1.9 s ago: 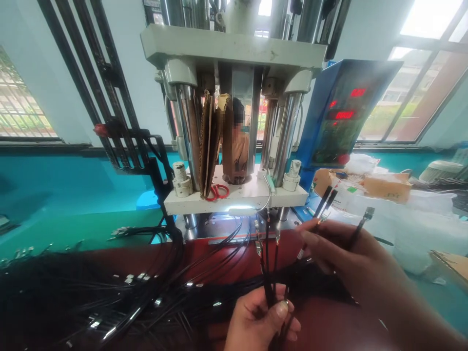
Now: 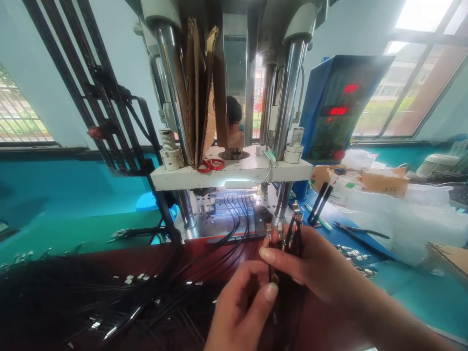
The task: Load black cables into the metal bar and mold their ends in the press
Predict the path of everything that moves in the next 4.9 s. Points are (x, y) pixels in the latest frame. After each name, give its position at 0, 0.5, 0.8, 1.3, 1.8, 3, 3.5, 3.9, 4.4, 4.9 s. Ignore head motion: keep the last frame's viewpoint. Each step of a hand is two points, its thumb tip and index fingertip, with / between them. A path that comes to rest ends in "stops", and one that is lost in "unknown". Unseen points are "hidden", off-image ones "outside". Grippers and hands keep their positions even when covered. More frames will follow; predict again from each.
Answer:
bunch of black cables with metal plugs: (278, 275) (281, 280) (275, 283) (276, 280) (276, 280) (273, 275) (278, 287) (274, 297) (270, 294) (269, 263)
long metal bar: (238, 240) (238, 240) (238, 240) (238, 240) (238, 240) (238, 240) (238, 240) (238, 240) (241, 242) (281, 221)
left hand: (278, 286)/(276, 278) (303, 347)/(293, 306) (291, 301)/(295, 293) (287, 293)/(290, 284) (289, 297)/(292, 288) (285, 294)/(284, 285) (300, 319)/(292, 312) (283, 272)/(282, 270) (275, 278)/(274, 278) (283, 252)/(278, 251)
right hand: (263, 252)/(266, 262) (259, 244)/(265, 255) (260, 257)/(261, 256) (268, 255)/(272, 258) (269, 273)/(271, 270) (268, 244)/(267, 256) (266, 231)/(263, 222) (263, 235)/(258, 249) (265, 242)/(264, 240) (300, 241)/(290, 241)

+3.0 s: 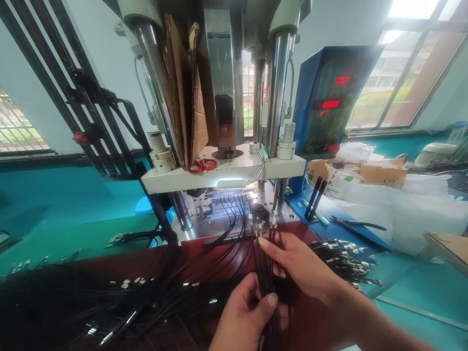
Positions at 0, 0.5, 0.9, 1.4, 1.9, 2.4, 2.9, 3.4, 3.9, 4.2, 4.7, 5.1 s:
bunch of black cables with metal plugs: (266, 273) (272, 285) (268, 294) (265, 292) (264, 261) (266, 256) (261, 253) (261, 254) (261, 255) (263, 257) (264, 261) (262, 264)
long metal bar: (234, 240) (234, 240) (234, 240) (238, 241) (276, 218) (274, 213) (271, 212) stops
left hand: (279, 291)/(279, 283) (293, 315)/(287, 309) (277, 269)/(276, 267) (269, 275)/(269, 275) (277, 250)/(272, 249) (279, 237)/(276, 240) (277, 241)/(274, 240) (277, 241)/(277, 243) (277, 241)/(278, 243) (280, 240)/(279, 244) (273, 235)/(276, 241) (272, 236)/(268, 239)
right hand: (260, 242)/(261, 255) (259, 229)/(258, 220) (257, 233)/(253, 247) (261, 240)/(260, 237) (294, 237)/(285, 237) (280, 211)/(279, 228) (279, 212)/(276, 226) (278, 214)/(270, 222) (277, 215)/(268, 220) (275, 218)/(267, 222) (277, 217)/(270, 221) (278, 217)/(272, 223)

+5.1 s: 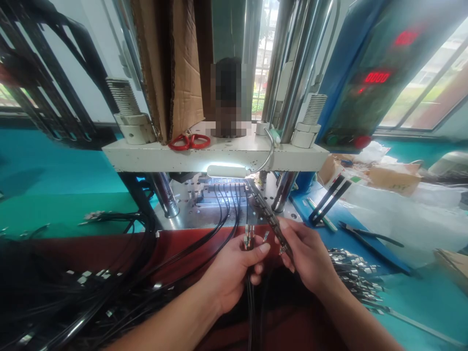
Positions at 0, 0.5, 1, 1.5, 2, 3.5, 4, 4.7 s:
bunch of black cables with metal plugs: (252, 281) (251, 282) (250, 283) (254, 283) (255, 284) (253, 290) (257, 290) (257, 291)
long metal bar: (269, 217) (267, 218) (263, 221) (269, 222) (270, 223) (262, 222) (273, 223) (263, 230)
left hand: (270, 246)/(264, 247) (273, 251)/(269, 251) (274, 246)/(270, 255) (270, 242)/(270, 248) (266, 244)/(263, 245) (270, 241)/(266, 253) (259, 238)/(263, 238) (267, 245)/(261, 255)
right hand: (281, 222)/(272, 228) (279, 224)/(267, 227) (276, 227)/(264, 226) (280, 223)/(268, 225) (281, 223)/(270, 229) (272, 230)/(263, 229) (285, 224)/(274, 231) (277, 231)/(264, 237)

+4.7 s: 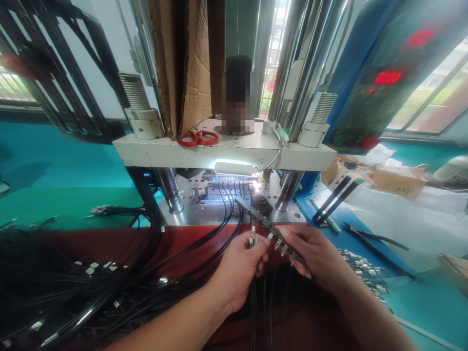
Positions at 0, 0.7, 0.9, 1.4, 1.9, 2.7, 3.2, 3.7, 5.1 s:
bunch of black cables with metal plugs: (262, 288) (262, 287) (261, 289) (266, 287) (266, 284) (270, 289) stops
left hand: (272, 242)/(266, 252) (270, 243)/(265, 253) (270, 243)/(265, 254) (271, 257)/(268, 237) (266, 238)/(264, 233) (272, 239)/(265, 247) (272, 242)/(264, 250) (272, 241)/(264, 247) (265, 236)/(262, 246)
right hand: (282, 229)/(269, 235) (280, 232)/(267, 232) (278, 233)/(265, 236) (289, 226)/(278, 235) (287, 230)/(275, 231) (286, 234)/(273, 239) (284, 237)/(271, 238) (283, 237)/(270, 240) (290, 235)/(275, 233)

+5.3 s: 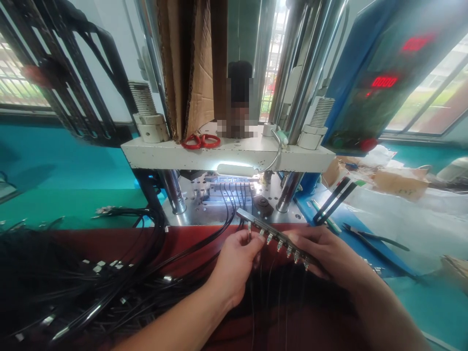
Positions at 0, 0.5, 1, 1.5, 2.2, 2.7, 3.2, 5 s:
bunch of black cables with metal plugs: (272, 288) (272, 287) (270, 287) (269, 287) (277, 282) (278, 274) (253, 265) (249, 265)
long metal bar: (274, 233) (274, 233) (278, 231) (276, 234) (278, 230) (283, 235) (251, 237) (242, 248)
left hand: (266, 235)/(263, 244) (268, 233)/(266, 240) (263, 230)/(260, 239) (262, 231)/(259, 243) (268, 236)/(267, 239) (246, 221)/(244, 225) (244, 221)/(245, 223) unknown
right hand: (289, 236)/(276, 234) (292, 236)/(277, 235) (294, 233)/(281, 230) (293, 237)/(279, 234) (297, 241)/(283, 238) (300, 246)/(302, 252) (259, 248)/(256, 248) (240, 192)/(243, 195)

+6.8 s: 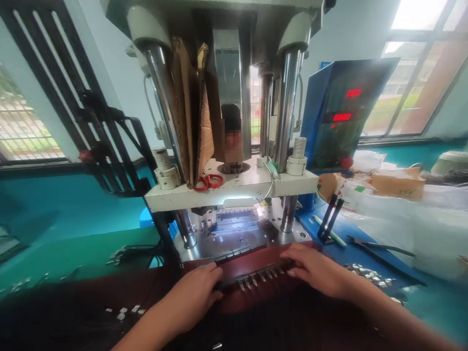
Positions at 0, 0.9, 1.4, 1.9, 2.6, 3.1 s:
bunch of black cables with metal plugs: (263, 300) (252, 270) (247, 258) (246, 258) (245, 273) (245, 268)
long metal bar: (253, 275) (242, 230) (238, 215) (235, 215) stops

